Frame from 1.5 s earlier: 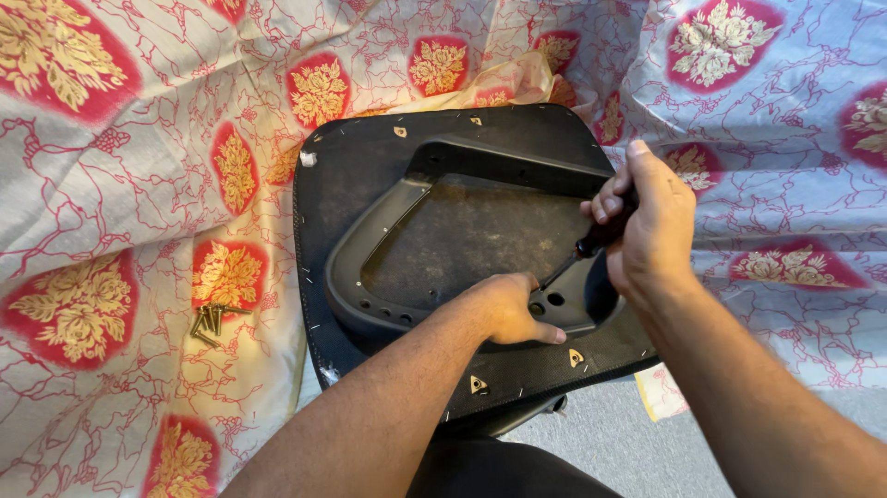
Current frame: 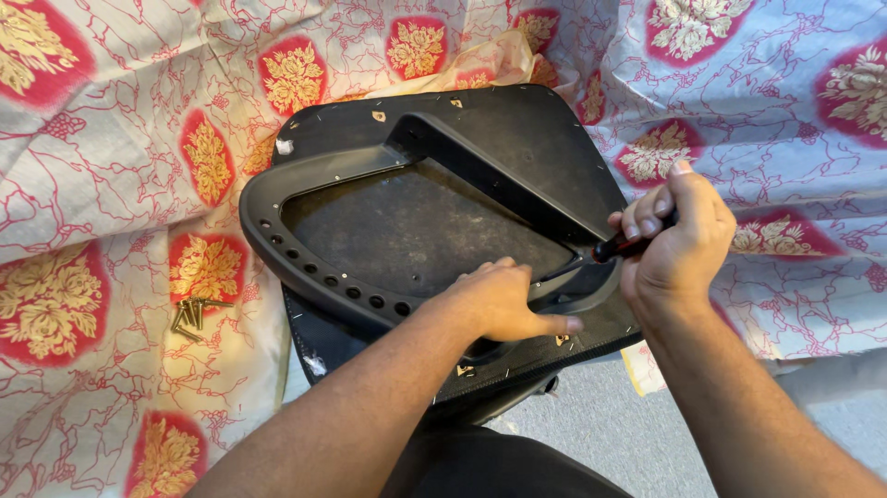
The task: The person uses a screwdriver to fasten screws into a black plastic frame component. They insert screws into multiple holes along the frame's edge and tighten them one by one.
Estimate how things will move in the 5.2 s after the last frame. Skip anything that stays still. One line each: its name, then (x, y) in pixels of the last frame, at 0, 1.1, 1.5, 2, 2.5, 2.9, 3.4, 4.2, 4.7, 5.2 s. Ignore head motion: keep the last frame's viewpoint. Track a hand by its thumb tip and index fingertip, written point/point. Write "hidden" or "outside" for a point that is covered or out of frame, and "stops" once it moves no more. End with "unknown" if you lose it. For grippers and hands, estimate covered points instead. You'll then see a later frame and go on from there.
black plastic armrest frame: (427, 238) (427, 236) (423, 234) (426, 234) (428, 234) (428, 233) (430, 234) (408, 238) stops
screwdriver with red and black handle: (610, 249) (601, 252) (598, 249) (591, 251) (594, 251) (601, 253) (599, 245) (656, 260) (639, 262) (629, 261)
left hand: (577, 336)/(522, 284) (566, 335)/(525, 293) (566, 331)/(528, 291) (569, 332)/(528, 292) (570, 335)/(530, 292) (569, 334)/(528, 290) (571, 335)/(532, 292) (501, 365)/(499, 314) (540, 356)/(534, 303) (541, 357)/(534, 307)
right hand: (686, 165)/(670, 210) (684, 166)/(654, 214) (640, 186)/(634, 191) (617, 190)/(623, 208) (640, 179)/(625, 216) (666, 169)/(647, 215) (633, 166)/(634, 211) (744, 186)/(724, 232) (711, 195)/(698, 237) (702, 190)/(680, 236)

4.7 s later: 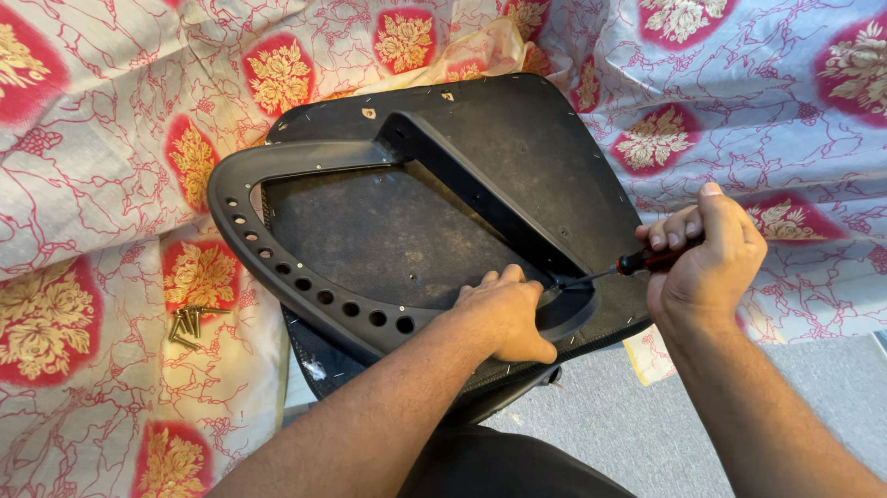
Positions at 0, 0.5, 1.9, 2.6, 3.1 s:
screwdriver with red and black handle: (639, 260) (628, 259) (621, 265) (626, 266) (674, 292)
left hand: (539, 358)/(532, 302) (540, 359)/(532, 306) (542, 363)/(533, 310) (542, 364)/(533, 313) (556, 367)/(534, 311)
right hand: (711, 189)/(699, 233) (703, 184)/(680, 232) (656, 196)/(657, 237) (681, 187)/(675, 228) (751, 222)/(742, 265)

